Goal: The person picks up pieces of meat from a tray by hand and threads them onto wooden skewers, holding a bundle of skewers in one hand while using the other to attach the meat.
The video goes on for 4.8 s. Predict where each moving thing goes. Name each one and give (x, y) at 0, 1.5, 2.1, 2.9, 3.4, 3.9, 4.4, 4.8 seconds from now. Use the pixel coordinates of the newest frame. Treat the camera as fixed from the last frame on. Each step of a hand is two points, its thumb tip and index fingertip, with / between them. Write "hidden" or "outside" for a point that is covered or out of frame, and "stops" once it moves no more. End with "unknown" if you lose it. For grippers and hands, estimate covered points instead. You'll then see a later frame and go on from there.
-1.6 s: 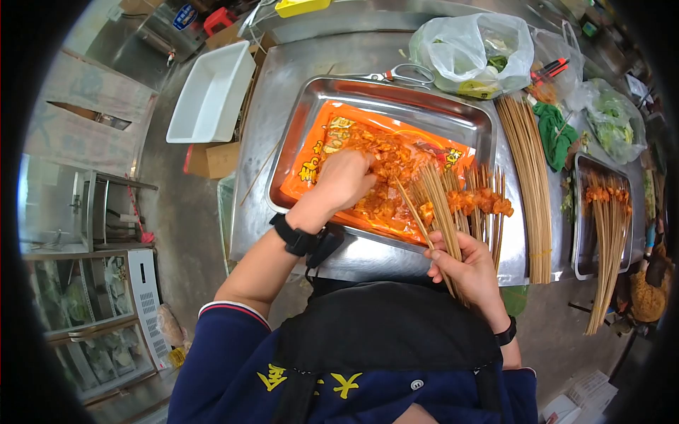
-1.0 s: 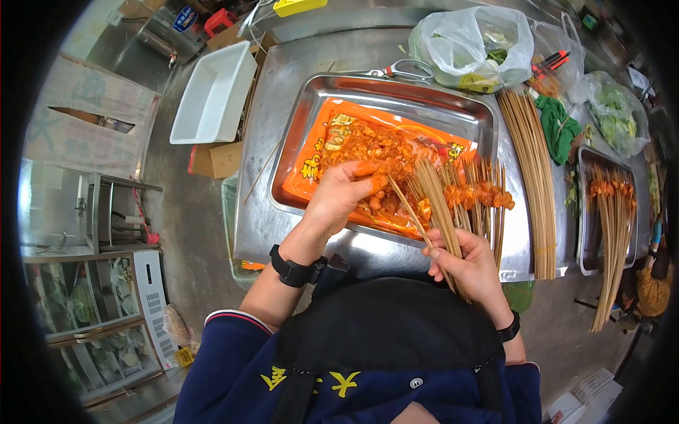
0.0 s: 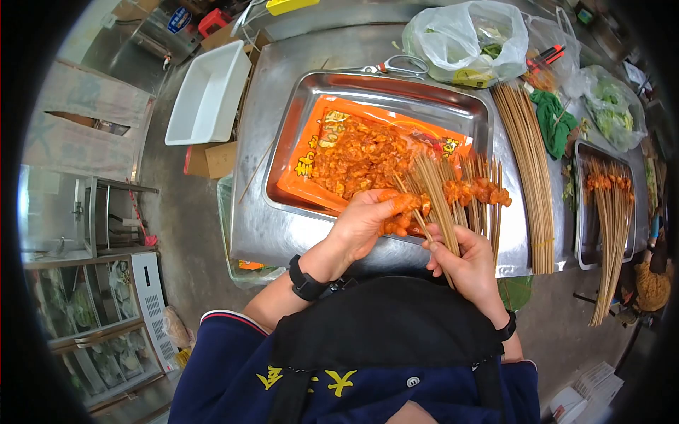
marinated meat piece: hidden hidden (359, 175) (377, 170) (384, 174) (415, 200) (429, 195) hidden
left hand: (401, 193)/(412, 199) (344, 162)/(347, 154) (353, 180)/(352, 176) (365, 164)/(376, 163) (375, 167)/(385, 170) (407, 195)/(417, 198) (431, 189)/(435, 187) (408, 188)/(414, 188)
right hand: (432, 245)/(428, 231) (432, 242)/(429, 228) (430, 244)/(427, 231) (429, 249)/(424, 235) (431, 248)/(425, 235) (436, 246)/(431, 232) (447, 246)/(445, 230) (430, 246)/(423, 240)

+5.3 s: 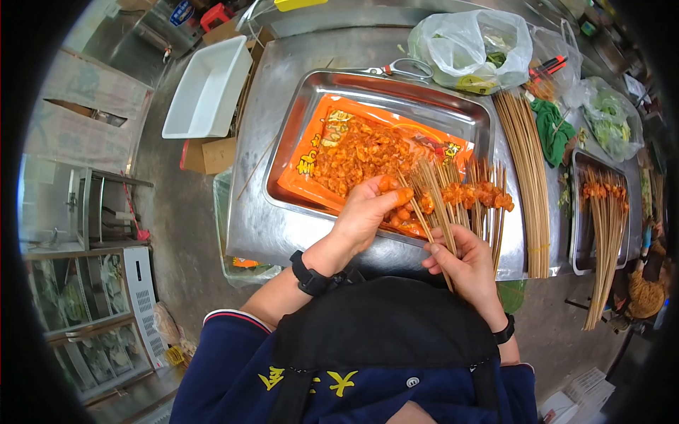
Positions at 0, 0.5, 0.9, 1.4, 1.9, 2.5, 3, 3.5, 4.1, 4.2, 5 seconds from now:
marinated meat piece: hidden hidden (378, 190) (385, 169) (387, 166) (394, 177) (391, 175) (397, 177) (388, 177) (378, 172) (393, 172)
left hand: (408, 189)/(411, 190) (356, 178)/(355, 174) (374, 199)/(368, 191) (377, 166)/(391, 168) (375, 162)/(385, 158) (386, 171)/(396, 171) (377, 171)/(388, 167) (386, 170)/(395, 168) (388, 175)/(396, 170) (380, 169)/(388, 164) (383, 169)/(392, 163)

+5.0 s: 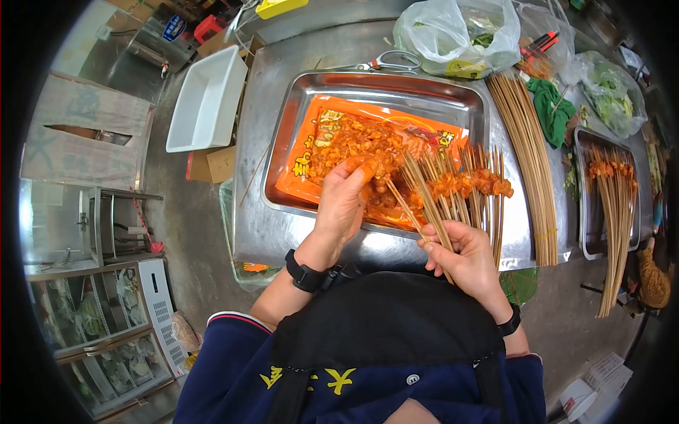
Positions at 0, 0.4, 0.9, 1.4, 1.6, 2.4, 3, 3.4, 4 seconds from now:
bundle of wooden skewers: (432, 209) (435, 208) (442, 204) (450, 198) (433, 203) (434, 209) stops
single wooden skewer: (417, 224) (420, 223) (426, 220) (436, 224) hidden hidden hidden hidden hidden
marinated meat piece: (380, 166) (388, 170) (417, 198) (430, 185) hidden hidden hidden hidden hidden
left hand: (369, 165)/(379, 157) (373, 166)/(386, 160) (408, 195)/(417, 190) (432, 179)/(435, 176) (408, 172)/(415, 168) (387, 183)/(392, 179) (371, 176)/(373, 172) (393, 206)/(388, 197) (393, 203)/(392, 198)
right hand: (426, 244)/(423, 233) (429, 244)/(427, 232) (434, 240)/(432, 226) (450, 240)/(449, 227) (438, 231)/(428, 226) (429, 240)/(425, 225) (435, 240)/(429, 218) stops

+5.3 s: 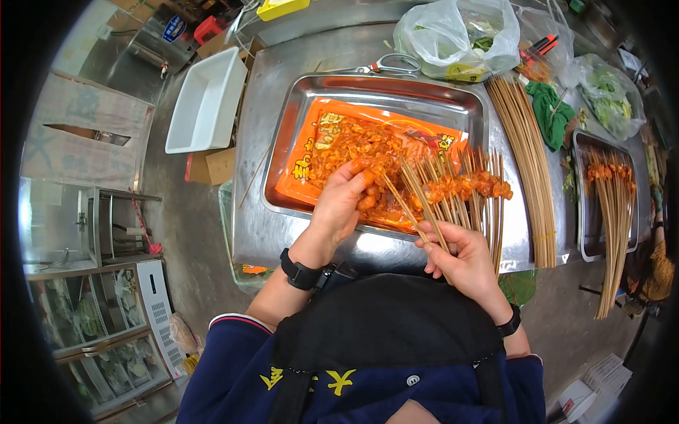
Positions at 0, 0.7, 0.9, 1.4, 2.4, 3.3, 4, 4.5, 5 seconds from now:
single wooden skewer: hidden (414, 225) (413, 225) (413, 225) (418, 227) (418, 226) (429, 226) hidden hidden
marinated meat piece: (375, 165) (370, 165) (372, 169) (371, 167) (386, 177) (392, 181) (418, 198) hidden hidden
left hand: (369, 173)/(378, 164) (359, 164)/(370, 156) (362, 167)/(373, 159) (356, 162)/(365, 154) (377, 171)/(389, 166) (380, 177)/(391, 180) (413, 191)/(420, 189) (391, 177)/(400, 181) (382, 180)/(395, 177)

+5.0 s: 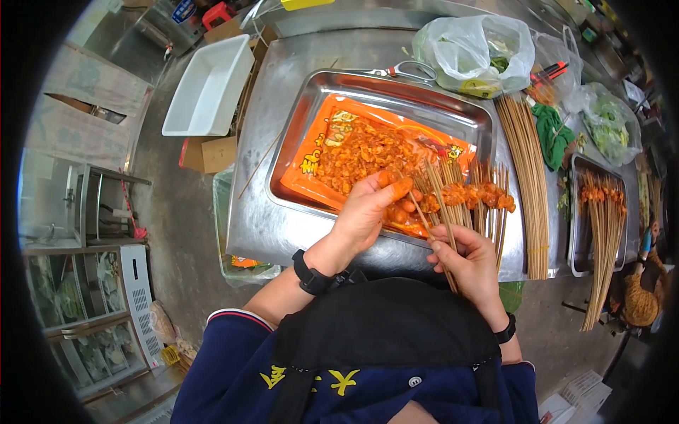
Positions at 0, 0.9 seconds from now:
left hand: (402, 182)/(412, 181) (363, 160)/(366, 158)

